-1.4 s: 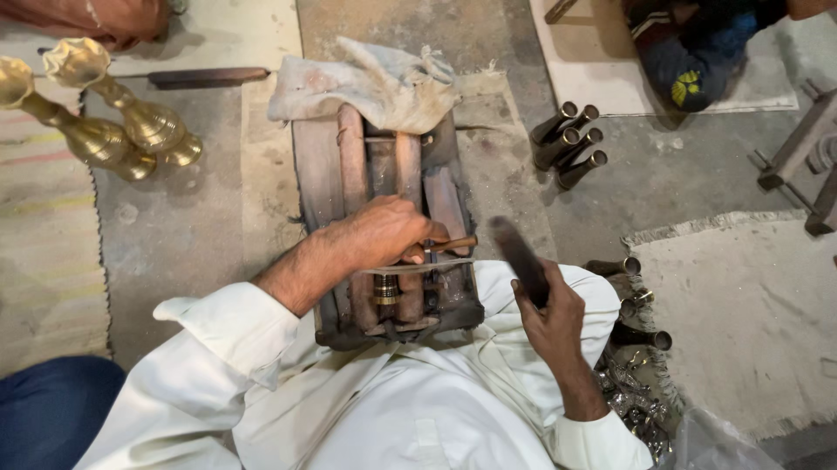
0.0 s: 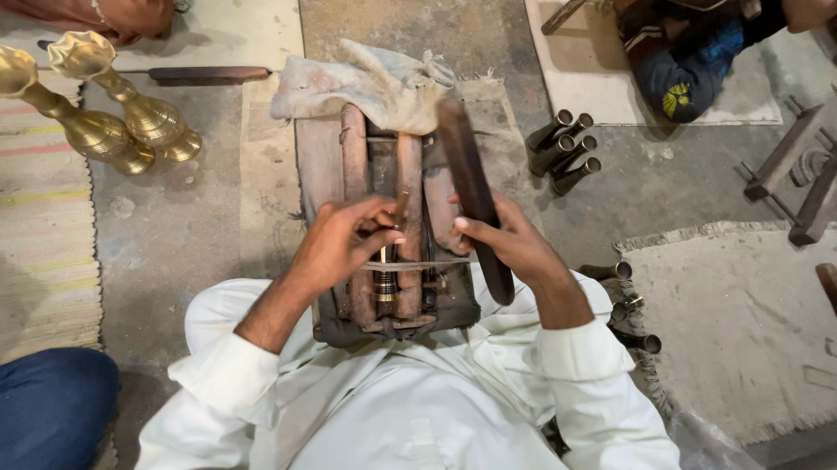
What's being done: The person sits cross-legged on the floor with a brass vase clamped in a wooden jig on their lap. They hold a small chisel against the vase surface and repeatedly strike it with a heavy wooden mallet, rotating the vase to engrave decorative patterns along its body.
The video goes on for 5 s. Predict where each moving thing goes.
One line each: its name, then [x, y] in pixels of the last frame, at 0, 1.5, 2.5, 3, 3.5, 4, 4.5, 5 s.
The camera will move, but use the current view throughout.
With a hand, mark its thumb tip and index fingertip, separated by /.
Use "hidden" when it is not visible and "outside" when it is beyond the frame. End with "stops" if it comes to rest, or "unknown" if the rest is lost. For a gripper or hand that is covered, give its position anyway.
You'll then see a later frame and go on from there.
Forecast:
dark wooden mallet bar: [476, 202] [505, 220] [520, 201] [531, 216] [515, 245] [528, 231] [517, 236] [519, 204]
small chisel: [398, 219] [369, 231] [397, 224] [419, 221] [410, 216] [430, 222] [424, 223] [402, 222]
left hand: [394, 239]/[392, 207] [386, 233]/[370, 218] [397, 236]/[392, 215] [403, 237]/[412, 220] [406, 231]/[413, 201] [421, 239]/[426, 217] [408, 235]/[422, 215] [401, 231]/[399, 209]
right hand: [460, 224]/[453, 203] [513, 237]/[496, 202] [530, 215]/[514, 180] [534, 233]/[531, 197] [516, 260]/[516, 230] [510, 249]/[527, 229] [521, 252]/[524, 219] [524, 220]/[519, 182]

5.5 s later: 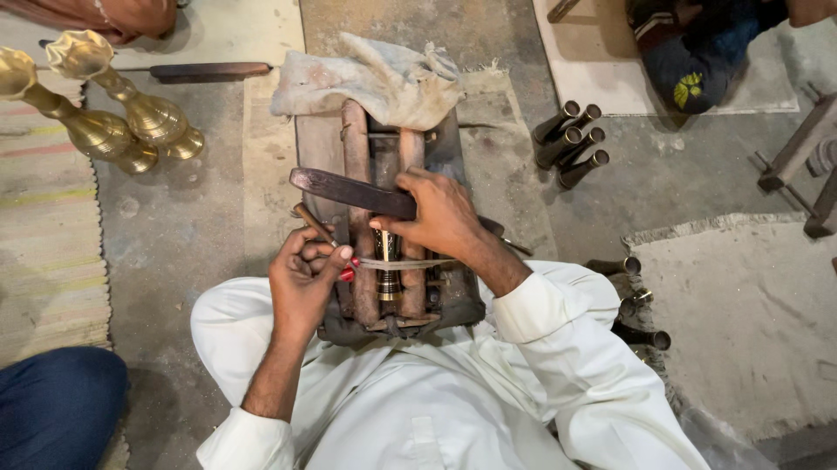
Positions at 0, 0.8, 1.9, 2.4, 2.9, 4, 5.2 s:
dark wooden mallet bar: [392, 204] [467, 185] [526, 186] [519, 223] [522, 228] [482, 144] [521, 186]
small chisel: [323, 234] [365, 227] [410, 215] [429, 214] [430, 213] [382, 212] [369, 203]
left hand: [345, 251]/[332, 231] [385, 230]/[364, 229] [407, 232]/[406, 205] [424, 231]/[429, 205] [415, 227]/[430, 205] [396, 221]/[378, 202] [383, 213]/[371, 197]
right hand: [374, 227]/[400, 193] [475, 201]/[468, 158] [535, 210]/[530, 168] [513, 241]/[526, 217] [528, 246]/[530, 212] [499, 162]/[485, 124] [520, 203]/[507, 171]

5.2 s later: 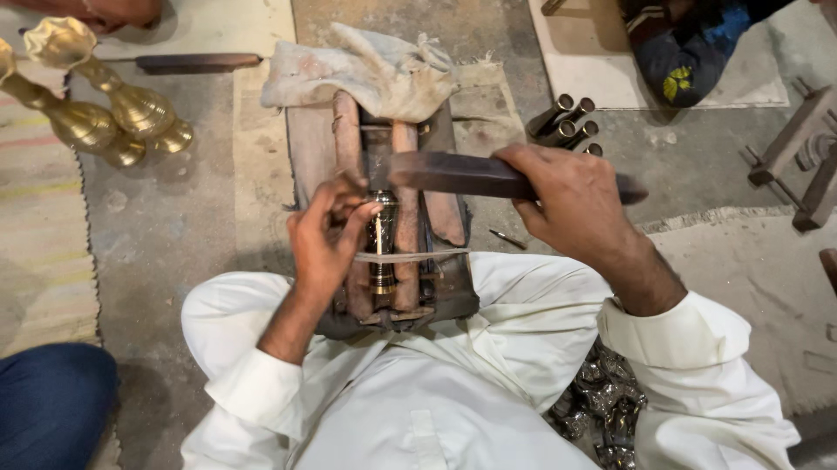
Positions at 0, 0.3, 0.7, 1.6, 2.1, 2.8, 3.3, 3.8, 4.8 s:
dark wooden mallet bar: [515, 179] [521, 180] [524, 191] [480, 133] [437, 123] [503, 155] [527, 156] [515, 152] [474, 265]
small chisel: [362, 196] [406, 195] [401, 198] [359, 200] [359, 207] [382, 196] [395, 194] [393, 198] hidden
left hand: [377, 206]/[364, 190] [403, 212]/[402, 186] [397, 214]/[396, 193] [378, 210]/[359, 202] [376, 212]/[357, 208] [385, 212]/[379, 188] [390, 211]/[391, 181] [394, 210]/[389, 186] [404, 419]/[429, 415]
right hand: [515, 196]/[502, 163] [520, 198]/[526, 165] [531, 206]/[516, 166] [461, 136]/[437, 113] [462, 144]/[441, 100] [506, 171]/[488, 130] [536, 180]/[527, 141] [532, 172]/[524, 130] [453, 275]/[450, 260]

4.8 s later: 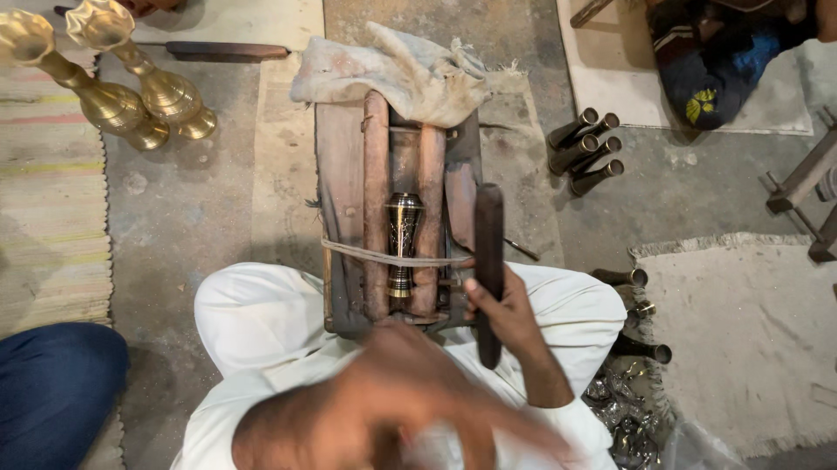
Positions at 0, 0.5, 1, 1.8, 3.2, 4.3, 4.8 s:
dark wooden mallet bar: [489, 274] [461, 281] [466, 275] [471, 270] [480, 288] [545, 244] [400, 199]
small chisel: hidden hidden hidden [360, 313] [379, 197] [450, 212] [351, 237]
right hand: [468, 282]/[465, 267] [440, 290]/[440, 274] [442, 284]/[444, 271] [447, 276]/[448, 267] [468, 299]/[459, 278] [549, 267]/[561, 230] [391, 227]/[417, 195]

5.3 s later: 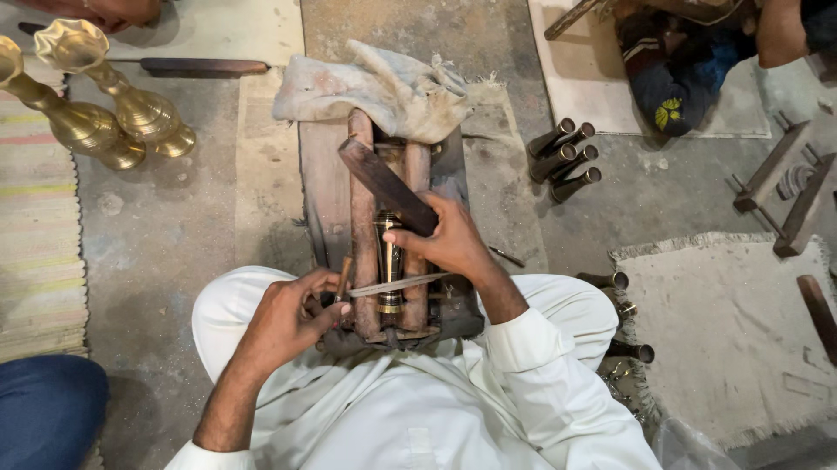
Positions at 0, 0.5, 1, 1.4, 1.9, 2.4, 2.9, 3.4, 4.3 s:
dark wooden mallet bar: [403, 200] [408, 193] [474, 210] [520, 201] [537, 211] [536, 210] [522, 195] [506, 138] [464, 122]
small chisel: [341, 287] [323, 259] [385, 203] [399, 211] [409, 215] [404, 223] [382, 208] [371, 204] [353, 208]
left hand: [347, 310]/[339, 288] [337, 277]/[329, 250] [391, 223]/[378, 199] [401, 224]/[395, 203] [401, 230]/[410, 203] [394, 237]/[401, 215] [384, 225]/[384, 202] [382, 219]/[374, 204] [378, 222]/[358, 213]
right hand: [392, 235]/[402, 212] [394, 232]/[392, 208] [462, 237]/[453, 210] [518, 216]/[509, 170] [535, 226]/[521, 180] [535, 221]/[524, 182] [525, 210]/[511, 172] [495, 145]/[455, 117] [431, 131]/[408, 106]

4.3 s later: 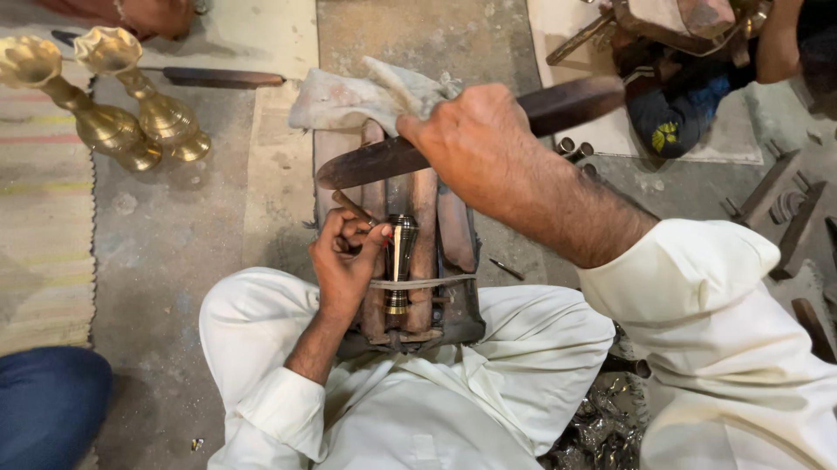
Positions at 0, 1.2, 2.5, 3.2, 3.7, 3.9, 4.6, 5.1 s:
dark wooden mallet bar: [471, 133] [516, 167] [541, 199] [555, 202] [553, 197] [538, 216] [540, 231] [548, 230]
small chisel: [361, 213] [392, 220] [426, 218] [439, 220] [415, 219] [430, 226] [439, 229] [435, 222]
left hand: [384, 227]/[366, 218] [404, 237]/[390, 226] [425, 231]/[420, 211] [429, 234]/[435, 213] [417, 235]/[409, 212] [419, 239]/[424, 218] [430, 245]/[438, 223] [427, 238]/[436, 213]
right hand: [439, 141]/[419, 117] [515, 172]/[488, 151] [551, 228]/[543, 194] [538, 246]/[547, 221] [535, 221]/[553, 196] [548, 237]/[547, 205] [535, 263]/[545, 233] [525, 264]/[533, 242]

